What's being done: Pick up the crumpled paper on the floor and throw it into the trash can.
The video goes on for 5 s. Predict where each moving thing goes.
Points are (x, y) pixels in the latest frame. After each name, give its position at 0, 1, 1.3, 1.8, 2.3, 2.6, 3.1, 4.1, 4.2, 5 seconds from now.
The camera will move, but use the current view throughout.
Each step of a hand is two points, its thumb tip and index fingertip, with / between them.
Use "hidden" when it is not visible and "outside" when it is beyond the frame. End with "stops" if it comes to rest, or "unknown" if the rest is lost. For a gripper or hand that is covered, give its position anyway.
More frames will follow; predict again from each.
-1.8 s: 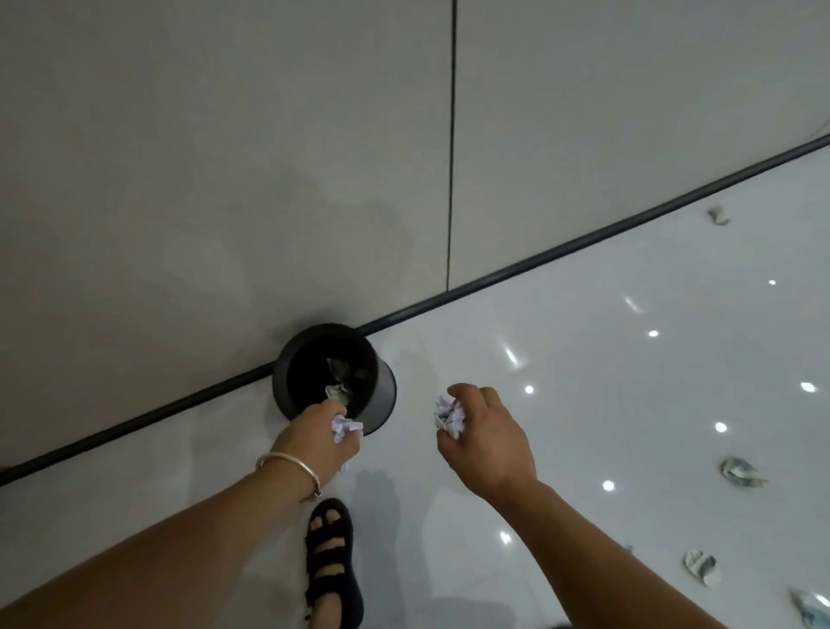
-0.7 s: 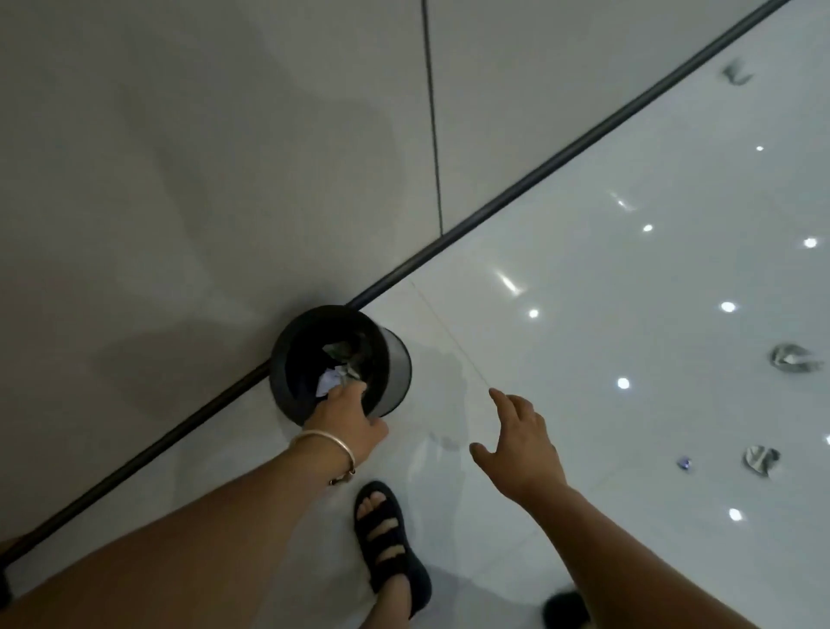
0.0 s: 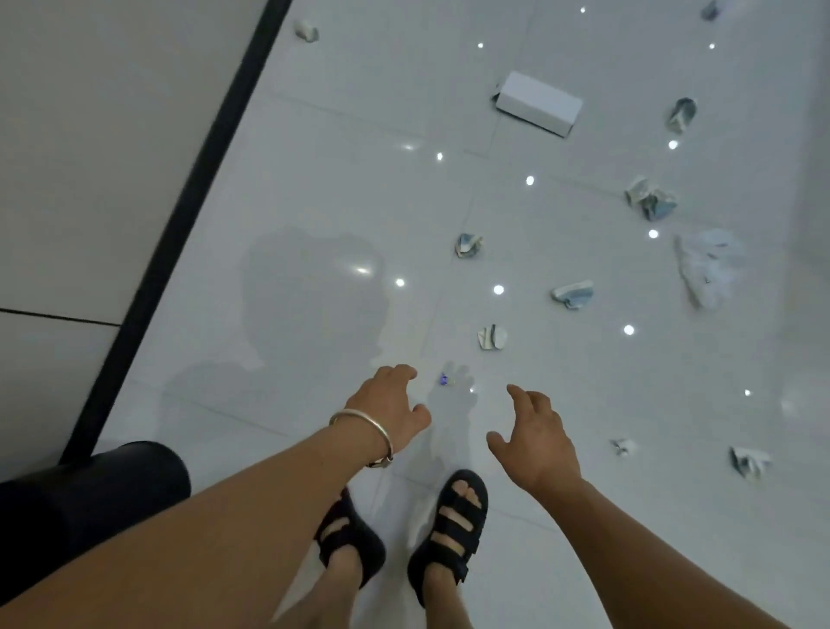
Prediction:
tiny purple scrap: (444, 380) (449, 380) (455, 366) hidden hidden hidden hidden hidden hidden hidden
flattened white and blue paper cup: (492, 337) (492, 337) (492, 337) (492, 337) (480, 354) (521, 361) (544, 386) (496, 309) (485, 312) (432, 275)
flattened blue paper cup: (572, 294) (572, 294) (572, 294) (572, 294) (572, 294) (572, 294) (572, 294) (572, 294) (570, 296) (525, 261)
left hand: (425, 404)/(412, 366) (431, 374)/(423, 365) (460, 369)/(454, 367) (436, 351)/(440, 354) (470, 344)/(462, 354) (538, 361)/(524, 363) (556, 399)/(541, 393) (504, 317)/(495, 311) (494, 320)/(484, 314) (448, 284)/(432, 277)
right hand: (491, 428)/(512, 383) (450, 380)/(450, 382) (454, 379)/(457, 376) (483, 343)/(509, 323) (462, 362)/(492, 333) (502, 372)/(537, 340) (606, 458)/(637, 445) (564, 300)/(581, 271) (557, 304)/(572, 283) (515, 266)/(522, 254)

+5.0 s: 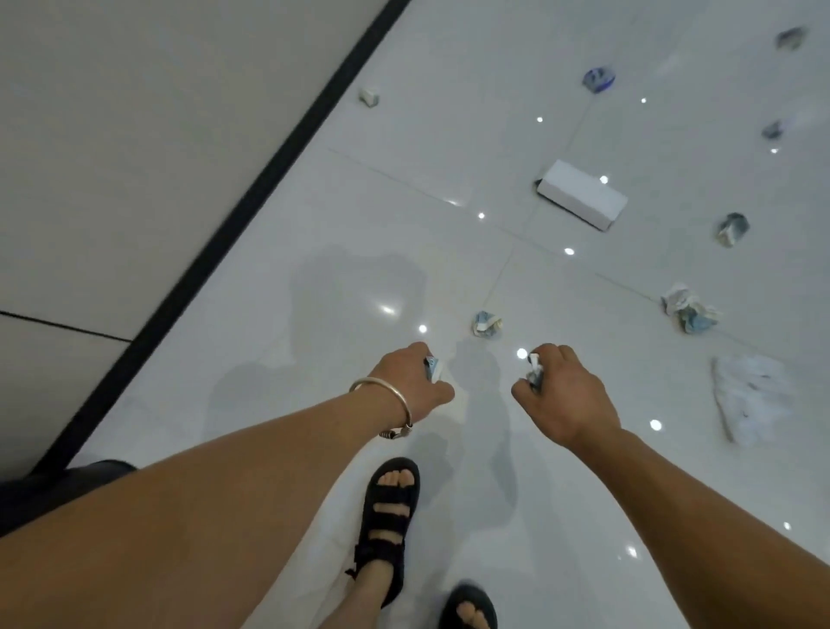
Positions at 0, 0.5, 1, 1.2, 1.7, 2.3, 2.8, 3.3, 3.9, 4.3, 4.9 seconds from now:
flattened white and blue paper cup: (432, 368) (41, 554) outside outside hidden hidden hidden hidden hidden hidden hidden
flattened blue paper cup: (534, 372) (225, 470) outside outside outside hidden hidden hidden hidden hidden hidden
left hand: (445, 384)/(431, 371) (64, 578)/(37, 569) outside outside outside outside outside unknown
right hand: (522, 376)/(532, 363) (202, 496)/(231, 452) outside outside outside outside outside unknown

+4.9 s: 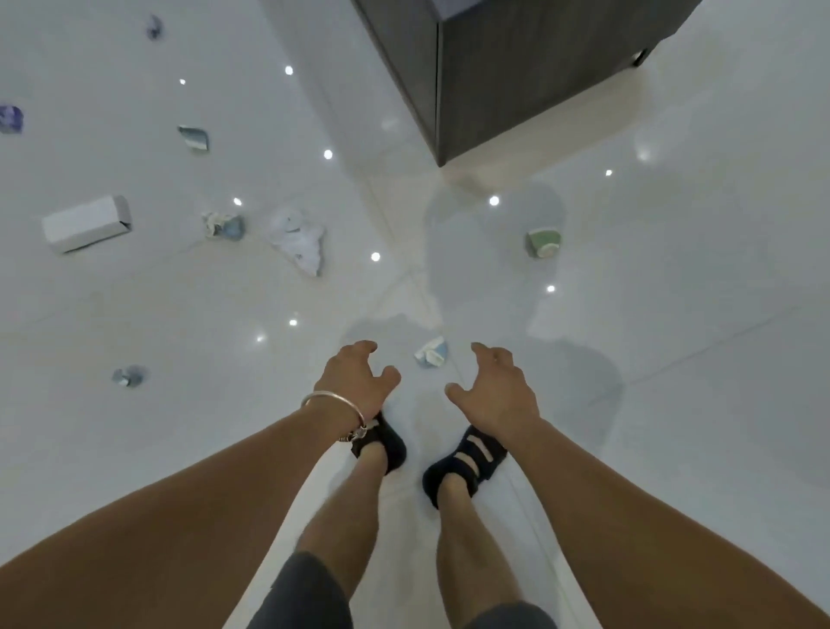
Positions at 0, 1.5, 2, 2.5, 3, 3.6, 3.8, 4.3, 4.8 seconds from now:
crushed blue and white paper cup: (432, 351) (401, 299) (487, 264) (461, 262) (399, 66) hidden hidden hidden hidden
crushed green paper cup: (543, 241) (543, 241) (543, 241) (528, 245) (497, 13) hidden hidden hidden hidden
left hand: (393, 368)/(374, 343) (395, 298)/(396, 292) (493, 258)/(485, 259) (464, 259)/(460, 258) (408, 45)/(395, 55) unknown
right hand: (449, 380)/(475, 340) (457, 289)/(468, 250) (539, 245)/(549, 214) (521, 258)/(531, 234) (486, 40)/outside unknown

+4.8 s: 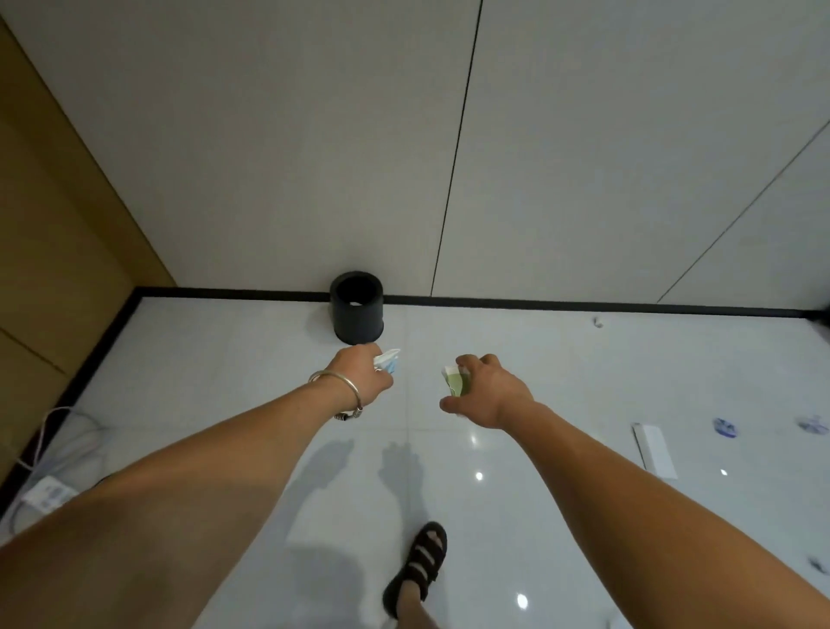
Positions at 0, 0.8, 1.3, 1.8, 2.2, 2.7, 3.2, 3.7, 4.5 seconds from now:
crushed blue and white paper cup: (386, 361) (337, 220) (343, 226) (353, 271) (352, 277) hidden hidden hidden hidden
crushed green paper cup: (454, 379) (380, 228) (372, 235) (366, 280) (362, 282) hidden hidden hidden hidden
left hand: (385, 374)/(380, 369) (333, 225)/(330, 225) (343, 232)/(339, 228) (354, 276)/(351, 272) (350, 280)/(347, 276) (411, 260)/(415, 256) (514, 326)/(525, 323) (552, 355)/(560, 352) (539, 410)/(543, 406)
right hand: (439, 399)/(460, 358) (371, 237)/(385, 222) (364, 239)/(377, 232) (359, 282)/(371, 278) (361, 289)/(376, 286) (427, 277)/(448, 281) (532, 361)/(559, 377) (570, 389)/(594, 406) (551, 432)/(563, 441)

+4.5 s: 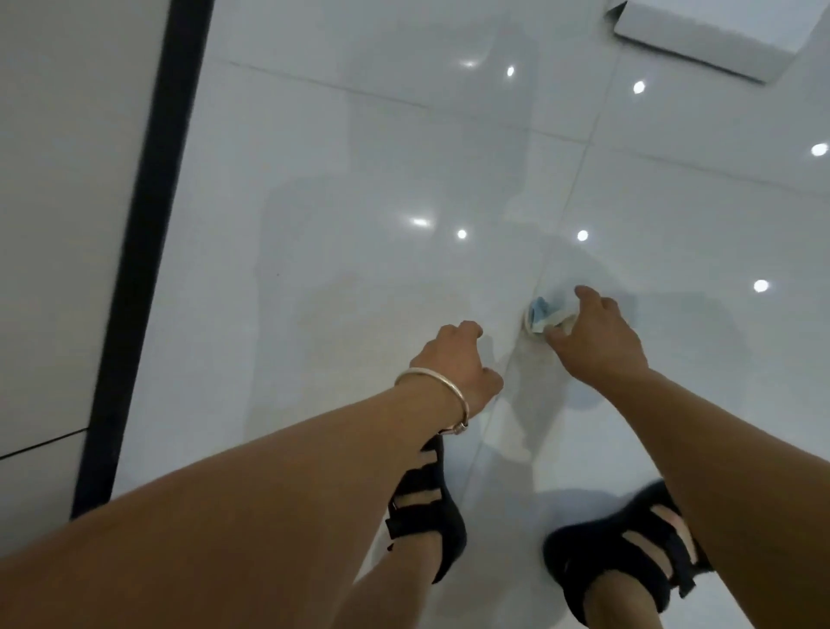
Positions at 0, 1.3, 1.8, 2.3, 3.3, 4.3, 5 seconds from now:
balled-up blue paper cup: (545, 318) outside outside outside outside outside hidden
left hand: (491, 367)/(475, 323) outside outside outside unknown
right hand: (546, 326)/(576, 293) outside outside outside unknown

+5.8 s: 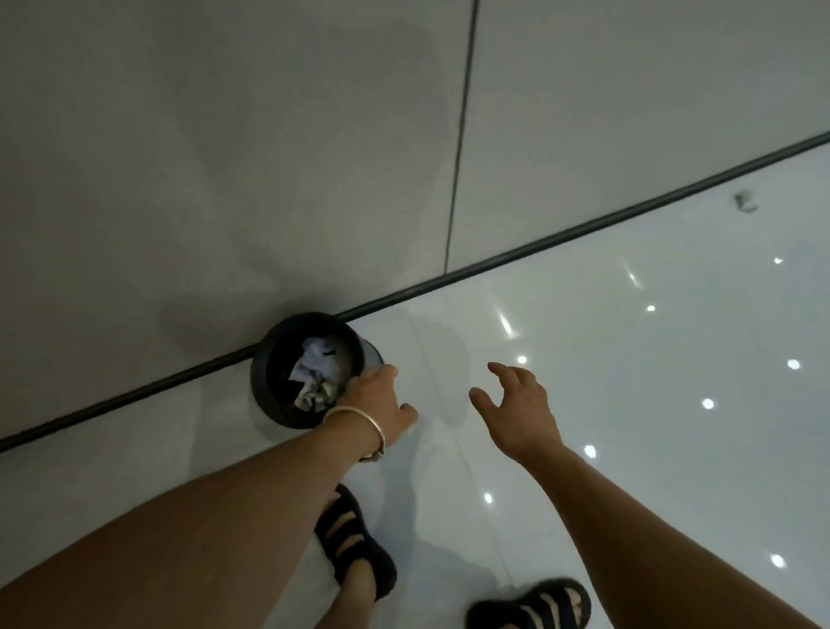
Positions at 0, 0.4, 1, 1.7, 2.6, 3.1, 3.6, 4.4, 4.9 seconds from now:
left hand: (411, 403)/(390, 368) (751, 488)/(720, 428) outside outside outside outside outside outside unknown
right hand: (476, 387)/(493, 361) (794, 525)/(808, 494) outside outside outside outside outside outside unknown

